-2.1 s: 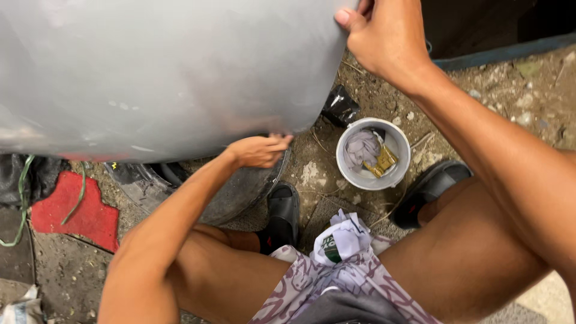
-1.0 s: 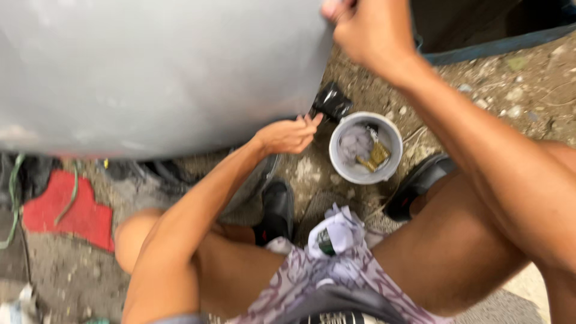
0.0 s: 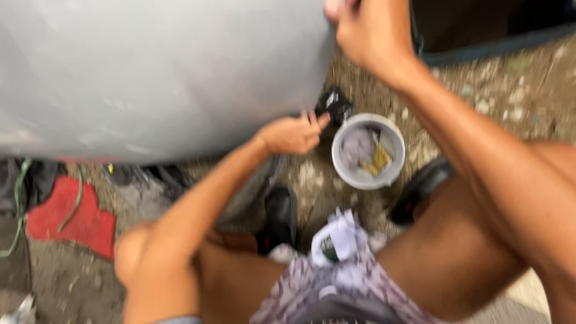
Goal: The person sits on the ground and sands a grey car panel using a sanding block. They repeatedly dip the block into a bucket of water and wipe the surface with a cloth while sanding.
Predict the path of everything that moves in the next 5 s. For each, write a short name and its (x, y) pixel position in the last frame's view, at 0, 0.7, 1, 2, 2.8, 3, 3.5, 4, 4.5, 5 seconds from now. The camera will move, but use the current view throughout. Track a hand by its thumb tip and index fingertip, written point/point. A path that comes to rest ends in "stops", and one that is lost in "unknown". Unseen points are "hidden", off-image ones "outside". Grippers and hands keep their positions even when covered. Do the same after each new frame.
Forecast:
sanding block wrapped in black and yellow sandpaper: (271, 127) (261, 131) (282, 62) (316, 27) (336, 34) hidden hidden hidden hidden outside
left hand: (308, 135)/(306, 123) (266, 145)/(271, 138) (276, 79)/(268, 72) (292, 42)/(289, 37) (318, 32)/(312, 34) (304, 17)/(310, 7) outside outside outside outside

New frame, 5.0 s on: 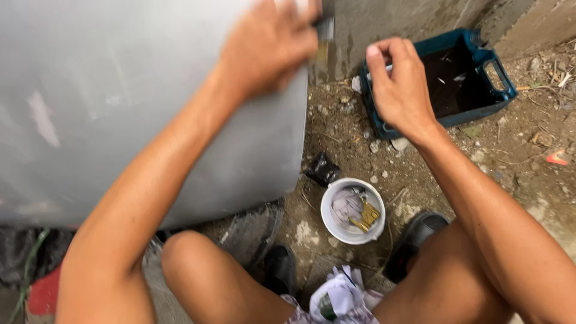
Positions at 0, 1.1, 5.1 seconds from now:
sanding block wrapped in black and yellow sandpaper: (320, 36) (319, 24) outside
left hand: (298, 69)/(297, 65) (300, 66)/(298, 61) outside
right hand: (372, 53)/(375, 55) (361, 67)/(369, 63) (358, 76)/(370, 56)

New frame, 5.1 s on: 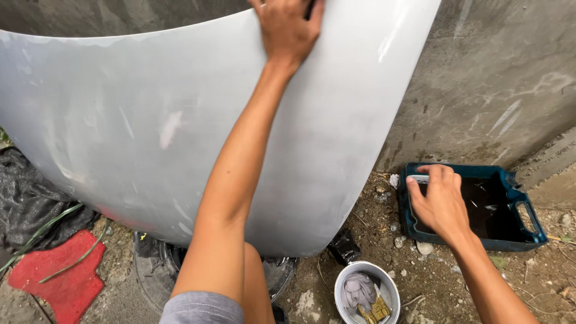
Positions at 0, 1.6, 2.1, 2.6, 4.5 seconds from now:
sanding block wrapped in black and yellow sandpaper: (309, 9) (394, 3) hidden hidden (355, 22)
left hand: outside/(302, 1) (393, 32)/(392, 20) unknown
right hand: (411, 181)/(424, 169) (420, 185)/(434, 174) (410, 186)/(423, 175) (413, 187)/(425, 175) (400, 176)/(414, 164)

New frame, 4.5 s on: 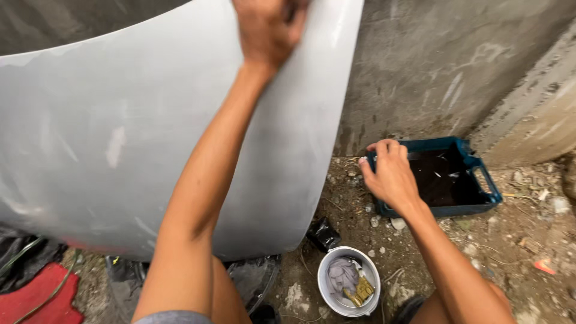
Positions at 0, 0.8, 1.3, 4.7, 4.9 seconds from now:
sanding block wrapped in black and yellow sandpaper: (292, 9) (305, 200) (272, 163) (227, 161) (234, 169)
left hand: (307, 6)/(297, 5) (295, 190)/(290, 196) (273, 185)/(269, 179) (238, 177)/(222, 167) (239, 180)/(227, 170)
right hand: (361, 159)/(373, 146) (358, 163)/(366, 150) (347, 222)/(360, 224) unknown

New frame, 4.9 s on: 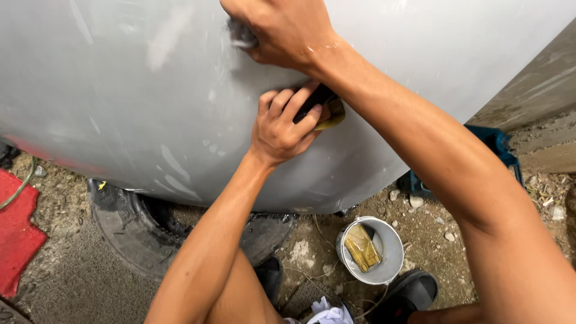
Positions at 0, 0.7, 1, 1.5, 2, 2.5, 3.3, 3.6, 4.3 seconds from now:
sanding block wrapped in black and yellow sandpaper: (321, 108) (335, 99) (370, 176) (380, 132) (392, 109) (416, 91) (402, 133) (430, 122) (415, 150)
grey wiping cloth: hidden (348, 184) (350, 235) (366, 252) stops
left hand: (318, 123)/(316, 107) (334, 121)/(331, 113) (354, 180)/(360, 184) (377, 154)/(370, 141) (389, 128)/(392, 111) (341, 108)/(352, 72) (346, 121)/(362, 83) (347, 127)/(366, 91) (393, 161)/(395, 132)

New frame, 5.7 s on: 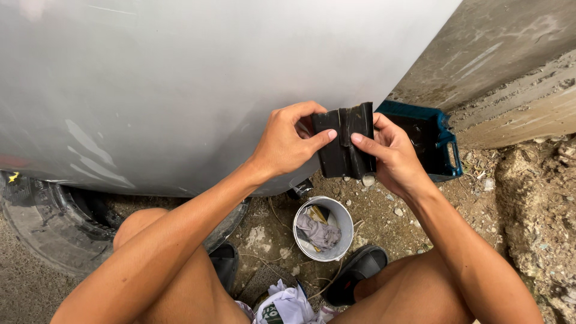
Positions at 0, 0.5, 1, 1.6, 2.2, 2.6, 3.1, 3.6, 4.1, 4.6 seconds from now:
sanding block wrapped in black and yellow sandpaper: (345, 141) (339, 153) (330, 125) (339, 136) (339, 146) (340, 156) (344, 152) (341, 153) (339, 152) (335, 162)
left hand: (332, 134)/(326, 124) (337, 136)/(332, 128) (314, 97)/(312, 97) (331, 133)/(317, 111) (338, 144)/(336, 126) (337, 148)/(344, 122) (341, 146)/(346, 123) (341, 146)/(344, 125) (336, 144)/(337, 130) (334, 141)/(330, 127)
right hand: (357, 135)/(357, 123) (349, 146)/(341, 127) (353, 141)/(338, 119) (360, 137)/(355, 121) (354, 149)/(354, 121) (360, 142)/(362, 127) (366, 137)/(370, 132) (363, 139)/(365, 133) (361, 140)/(366, 130) (363, 144)/(351, 140)

